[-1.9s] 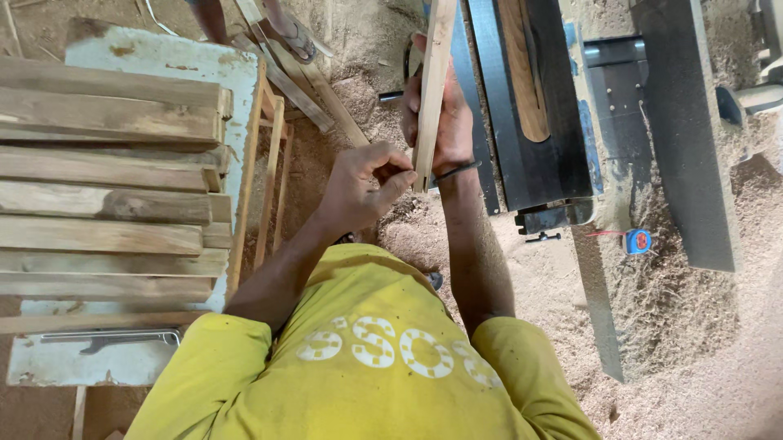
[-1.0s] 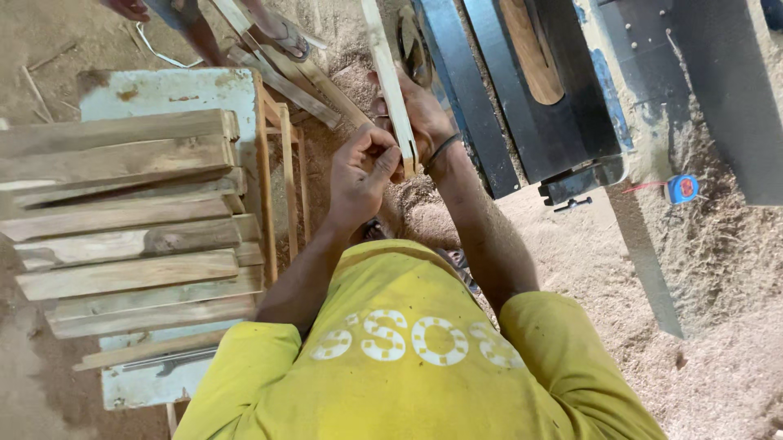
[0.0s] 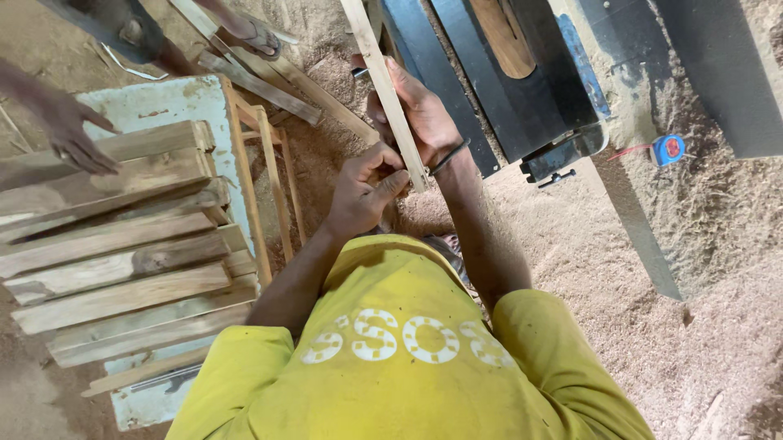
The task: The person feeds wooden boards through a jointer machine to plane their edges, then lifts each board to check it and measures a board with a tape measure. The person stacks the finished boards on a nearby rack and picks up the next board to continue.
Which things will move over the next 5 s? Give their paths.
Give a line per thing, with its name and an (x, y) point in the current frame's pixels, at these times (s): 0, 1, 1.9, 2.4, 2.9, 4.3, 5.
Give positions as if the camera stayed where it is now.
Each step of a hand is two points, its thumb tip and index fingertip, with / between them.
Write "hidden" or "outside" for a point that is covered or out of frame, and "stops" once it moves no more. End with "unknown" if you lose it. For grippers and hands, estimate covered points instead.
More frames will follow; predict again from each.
pale wooden board with slotted ends: (376, 67) (386, 25) outside (395, 24) (366, 64) (378, 36) outside
left hand: (408, 175)/(403, 177) (421, 146)/(406, 110) (431, 134)/(420, 114) (431, 115)/(413, 101) (370, 130)/(376, 118) (386, 96)/(380, 86) (519, 129)/(539, 93)
right hand: (395, 62)/(355, 63) (419, 73)/(401, 95) (414, 103)/(459, 59) (482, 158)/(486, 137) (421, 165)/(418, 151) (429, 166)/(437, 150) (573, 167)/(546, 171)

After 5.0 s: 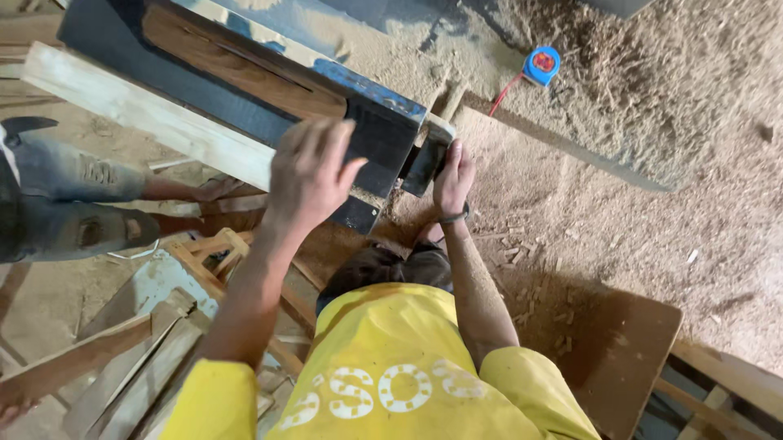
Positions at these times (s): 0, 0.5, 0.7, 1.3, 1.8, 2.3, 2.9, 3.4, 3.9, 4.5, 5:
pale wooden board with slotted ends: (169, 125) (169, 125) (169, 125) (169, 125) (169, 125) (169, 125) (169, 125) (169, 125) (169, 125) (169, 125) (152, 142)
left hand: (363, 162)/(346, 129) (402, 122)/(407, 101) (401, 125)/(407, 101) (403, 123)/(410, 99) (404, 121)/(412, 100) (407, 126)/(413, 101) (406, 115)/(411, 112) (416, 118)/(411, 118) (446, 127)/(425, 134) (245, 177)/(192, 172) (192, 157)/(198, 148)
right hand: (461, 136)/(444, 152) (461, 140)/(439, 165) (459, 142)/(437, 160) (451, 162)/(444, 172) (450, 160)/(443, 171) (465, 143)/(448, 163) (456, 159)/(446, 171) (476, 158)/(449, 160) (476, 169)/(454, 175) (346, 190)/(365, 152) (300, 233)/(294, 207)

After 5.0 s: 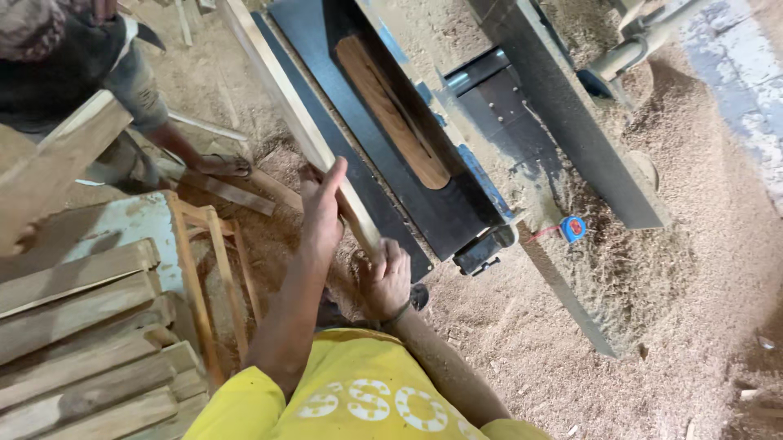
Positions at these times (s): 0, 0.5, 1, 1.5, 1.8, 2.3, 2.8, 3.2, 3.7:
pale wooden board with slotted ends: (306, 132) (469, 58) (444, 80) (418, 79) (404, 59) outside (464, 69) (441, 71) (443, 92)
left hand: (335, 162)/(324, 154) (486, 107)/(450, 64) (470, 114)/(451, 94) (438, 99)/(428, 79) (425, 77)/(413, 53) outside (458, 85)/(444, 6) (470, 121)/(448, 86) (462, 128)/(447, 105)
right hand: (357, 260)/(380, 239) (459, 78)/(459, 63) (455, 109)/(459, 82) (433, 88)/(439, 93) (416, 62)/(424, 70) outside (466, 62)/(477, 10) (453, 107)/(458, 68) (453, 119)/(458, 96)

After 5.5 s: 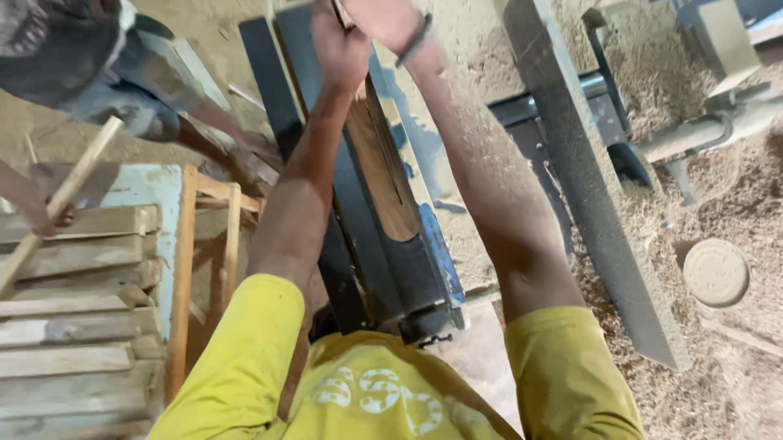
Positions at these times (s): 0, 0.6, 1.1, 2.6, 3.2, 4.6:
pale wooden board with slotted ends: (345, 15) (369, 149) (328, 204) (315, 263) (328, 267) (338, 277)
left hand: (363, 10)/outside (377, 144)/(373, 130) (309, 242)/(319, 223) (317, 312)/(287, 299) (345, 333)/(307, 314) (414, 406)/(408, 379)

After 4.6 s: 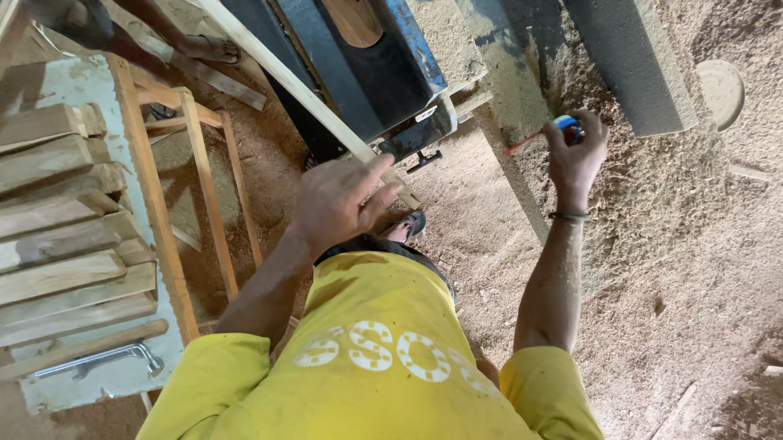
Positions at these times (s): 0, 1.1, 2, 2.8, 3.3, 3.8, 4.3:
blue tape measure: (568, 127) (418, 291) (455, 282) (452, 263) stops
left hand: (401, 191)/(389, 162) (400, 315)/(410, 275) (327, 121)/(323, 120) (290, 111)/(285, 93) (295, 112)/(285, 95) stops
right hand: (555, 125)/(571, 115) (410, 300)/(437, 231) (437, 268)/(433, 262) (428, 241)/(410, 236) stops

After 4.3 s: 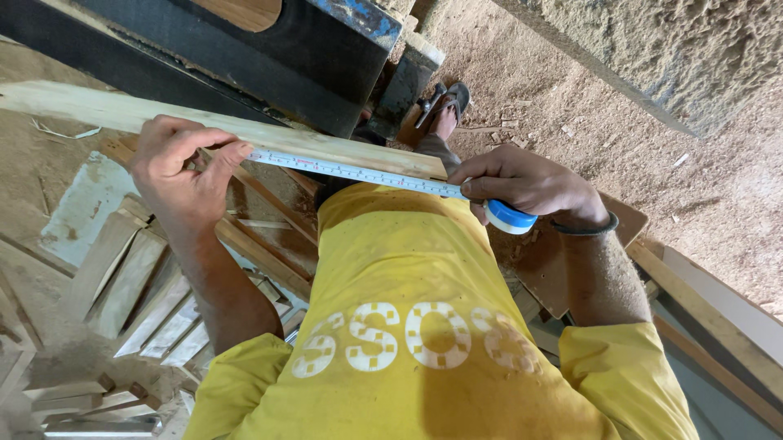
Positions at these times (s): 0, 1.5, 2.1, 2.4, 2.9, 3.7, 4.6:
pale wooden board with slotted ends: (218, 127) (218, 127) (218, 127) (218, 127) (218, 127) (185, 103) (196, 103)
blue tape measure: (510, 215) (508, 215) (509, 215) (508, 214) (510, 205) (412, 163) (406, 163)
left hand: (255, 144)/(228, 136) (252, 142)/(228, 134) (252, 142)/(229, 139) (251, 142)/(229, 136) (256, 128)/(233, 122) (242, 46)/(246, 48) (305, 34)/(304, 37)
right hand: (463, 190)/(445, 187) (462, 190)/(441, 190) (462, 191)/(445, 191) (464, 191)/(447, 190) (475, 181)/(460, 181) (379, 167)/(387, 105) (382, 150)/(394, 117)

